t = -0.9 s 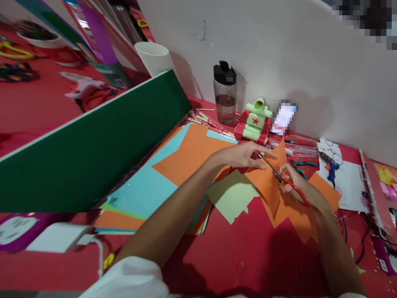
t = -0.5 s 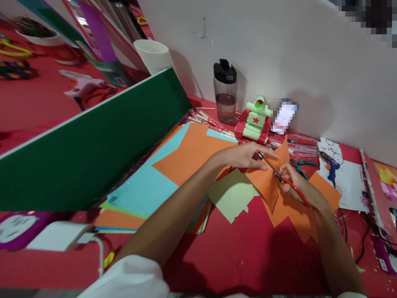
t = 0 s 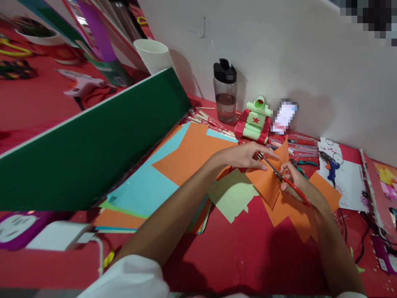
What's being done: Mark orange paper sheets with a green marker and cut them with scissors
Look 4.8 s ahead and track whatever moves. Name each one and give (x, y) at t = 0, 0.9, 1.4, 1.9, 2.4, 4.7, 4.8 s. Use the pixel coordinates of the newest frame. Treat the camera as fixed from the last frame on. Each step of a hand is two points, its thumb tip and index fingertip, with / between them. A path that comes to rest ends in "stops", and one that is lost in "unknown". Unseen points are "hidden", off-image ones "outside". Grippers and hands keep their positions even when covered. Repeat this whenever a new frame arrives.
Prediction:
red and yellow handled scissors: (280, 176) (302, 184) (301, 186) (306, 189) (311, 190) (311, 193) (311, 193)
orange paper sheet: (268, 178) (260, 168) (262, 188) (263, 205) (270, 189) (216, 165) (220, 156)
orange paper sheet: (189, 157) (189, 157) (189, 157) (189, 157) (189, 157) (191, 179) (196, 176)
orange paper strip: hidden (222, 168) (229, 186) (235, 200) (241, 211) stops
left hand: (270, 170)/(279, 165) (261, 161)/(269, 152) unknown
right hand: (274, 188)/(282, 176) (302, 199)/(296, 179) (303, 191)/(299, 187) (304, 192)/(302, 187) (312, 191)/(310, 191) unknown

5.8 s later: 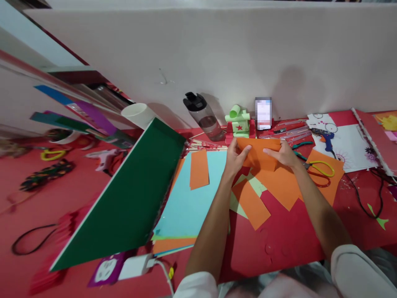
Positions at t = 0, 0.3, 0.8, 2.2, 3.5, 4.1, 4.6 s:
orange paper sheet: (259, 152) (259, 149) (258, 154) (259, 153) (263, 144) (265, 143) (263, 149)
left hand: (252, 144)/(246, 142) (254, 145)/(248, 139) (250, 144)/(250, 142) (250, 144)/(252, 141) stops
right hand: (262, 151)/(263, 149) (260, 146)/(262, 144) (262, 144)/(263, 144) (261, 147)/(265, 145) (265, 139)/(268, 137) (268, 137)/(271, 135) (266, 142)/(267, 141)

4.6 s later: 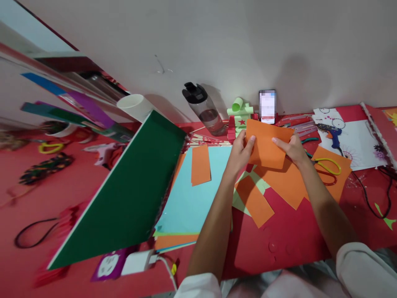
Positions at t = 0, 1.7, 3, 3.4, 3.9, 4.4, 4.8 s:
orange paper sheet: (268, 145) (279, 134) (274, 140) (267, 125) (274, 129) (258, 128) (265, 135)
right hand: (271, 138)/(272, 136) (285, 126)/(288, 122) (280, 129)/(282, 127) (257, 143)/(264, 126) (264, 133)/(264, 123) (266, 133)/(262, 121) (273, 131)/(277, 119)

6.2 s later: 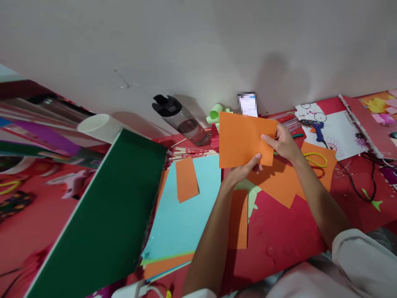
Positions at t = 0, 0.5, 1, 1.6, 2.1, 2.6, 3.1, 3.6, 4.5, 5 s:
red and yellow handled scissors: (314, 162) (314, 162) (300, 162) (239, 166) (226, 165) (216, 164) (214, 165) (214, 164) (213, 164) (209, 164)
orange paper sheet: (246, 141) (233, 136) (228, 137) (205, 134) (190, 131) (193, 129) (194, 129) (195, 129) (196, 129) (201, 128)
left hand: (262, 152)/(260, 171) (251, 145)/(253, 163) (246, 142)/(250, 161) (227, 135)/(241, 152) (215, 133)/(231, 149) (219, 134)/(233, 150) (220, 133)/(234, 151) (220, 134)/(234, 151) (220, 134)/(234, 152) (225, 132)/(237, 152)
right hand: (260, 135)/(260, 128) (290, 145)/(287, 138) (309, 167)/(301, 155) (266, 162)/(266, 141) unknown

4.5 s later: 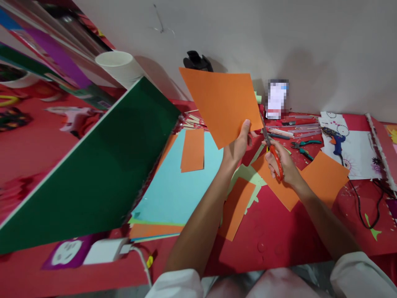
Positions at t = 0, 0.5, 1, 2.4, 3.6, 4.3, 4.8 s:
red and yellow handled scissors: (269, 147) (273, 146) hidden (280, 143) (286, 143) (286, 141) (290, 141)
orange paper sheet: (225, 104) (232, 104) (233, 105) (242, 108) (247, 111) (247, 112) (252, 114)
left hand: (247, 117)/(253, 140) (254, 117)/(257, 141) (255, 117)/(259, 142) (261, 123)/(264, 146) (270, 123)/(269, 149) (270, 122)/(269, 148) (273, 127)/(271, 152)
right hand: (264, 152)/(261, 145) (273, 153)/(263, 143) unknown

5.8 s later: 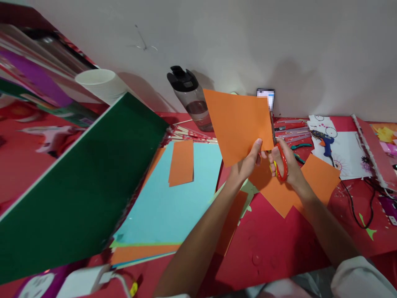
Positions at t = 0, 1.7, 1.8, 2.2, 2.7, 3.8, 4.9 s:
red and yellow handled scissors: (276, 147) (283, 145) (284, 145) (292, 152) (306, 168) (310, 171) (310, 171)
orange paper sheet: (241, 124) (249, 131) (249, 131) (239, 128) (243, 129) (269, 147) (267, 144)
left hand: (260, 136)/(260, 162) (269, 140)/(266, 165) (269, 140)/(267, 165) (260, 136)/(256, 159) (260, 141)/(259, 158) (254, 145)/(249, 147) (252, 143)/(248, 132)
right hand: (268, 147)/(265, 146) (272, 144)/(269, 145) (273, 143)/(271, 144) (283, 158)/(288, 154) (312, 173)/(309, 168) (288, 146)/(293, 152) (287, 145)/(292, 126)

